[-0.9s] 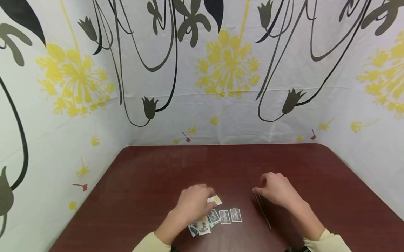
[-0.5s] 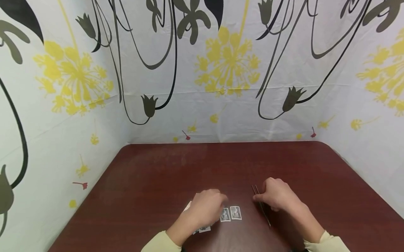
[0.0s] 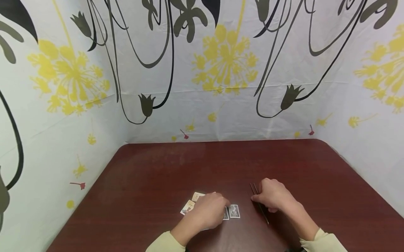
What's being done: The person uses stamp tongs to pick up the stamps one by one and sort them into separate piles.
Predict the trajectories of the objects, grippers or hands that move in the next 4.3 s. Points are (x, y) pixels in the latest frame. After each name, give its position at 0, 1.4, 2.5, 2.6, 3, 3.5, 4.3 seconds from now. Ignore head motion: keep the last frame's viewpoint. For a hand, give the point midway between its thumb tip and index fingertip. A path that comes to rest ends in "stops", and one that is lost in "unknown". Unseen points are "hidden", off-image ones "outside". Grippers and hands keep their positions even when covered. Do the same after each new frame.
metal stamp tongs: (260, 204) (249, 202) (249, 209) stops
right hand: (262, 200) (257, 203) (259, 210) (259, 211) (260, 212) stops

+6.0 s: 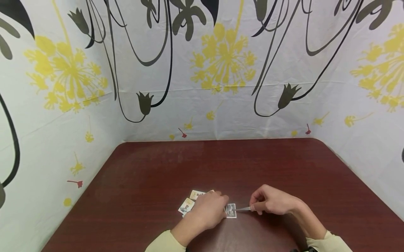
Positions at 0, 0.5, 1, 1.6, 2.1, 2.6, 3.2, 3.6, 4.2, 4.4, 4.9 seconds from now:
metal stamp tongs: (247, 209) (249, 205) (248, 199) (244, 193) (237, 186) (231, 183) (222, 177) (217, 174) (213, 170) (211, 169) (206, 168)
gray stamp with white border: (231, 211) (232, 206) (231, 199) (227, 192) (222, 186) (214, 183) (206, 178) (202, 174) (197, 171) (196, 170) (192, 169)
left hand: (229, 211) (221, 209) (218, 206) (219, 209) (218, 209) (218, 210) stops
right hand: (257, 210) (257, 207) (256, 201) (250, 193) (244, 187) (236, 183) (228, 177) (223, 173) (218, 171) (216, 169) (212, 167)

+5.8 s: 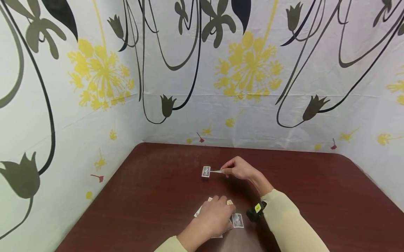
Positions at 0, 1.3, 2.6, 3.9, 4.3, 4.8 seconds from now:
metal stamp tongs: (220, 172) (217, 168) (225, 170) (239, 182) (243, 188) (250, 201)
right hand: (225, 171) (222, 168) (232, 171) (247, 184) (251, 190) (258, 201)

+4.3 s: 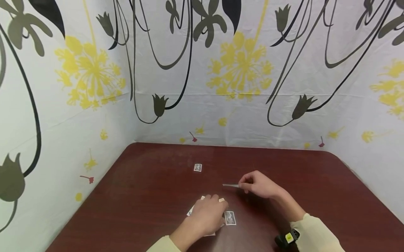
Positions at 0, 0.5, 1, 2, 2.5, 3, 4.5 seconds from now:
metal stamp tongs: (235, 185) (241, 198) (244, 205) (246, 212) stops
right hand: (243, 187) (249, 198) (254, 205) (257, 211) (256, 212) stops

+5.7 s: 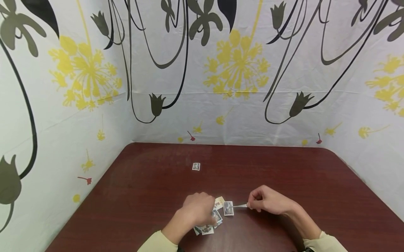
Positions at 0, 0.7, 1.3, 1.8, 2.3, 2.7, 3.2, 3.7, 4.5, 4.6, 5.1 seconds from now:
metal stamp tongs: (244, 206) (242, 202) (238, 192) (232, 184) (230, 182) (225, 178) (222, 175) (219, 171) (217, 169) stops
gray stamp with white border: (229, 208) (226, 204) (222, 193) (217, 185) (215, 182) (211, 178) (207, 174) (205, 171) (203, 168) stops
right hand: (255, 208) (252, 205) (247, 194) (242, 188) (238, 185) (234, 181) (230, 177) (227, 173) (225, 171) stops

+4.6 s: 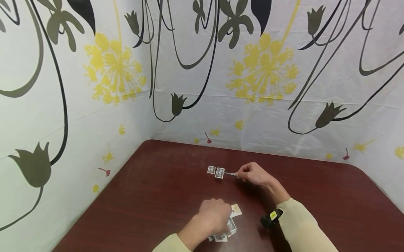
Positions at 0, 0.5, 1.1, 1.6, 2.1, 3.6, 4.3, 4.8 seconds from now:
metal stamp tongs: (234, 174) (232, 173) (231, 171) (230, 171) (228, 169) (231, 172) (236, 180) (238, 185)
right hand: (242, 177) (241, 177) (240, 175) (240, 174) (239, 172) (241, 175) (244, 181) (247, 186)

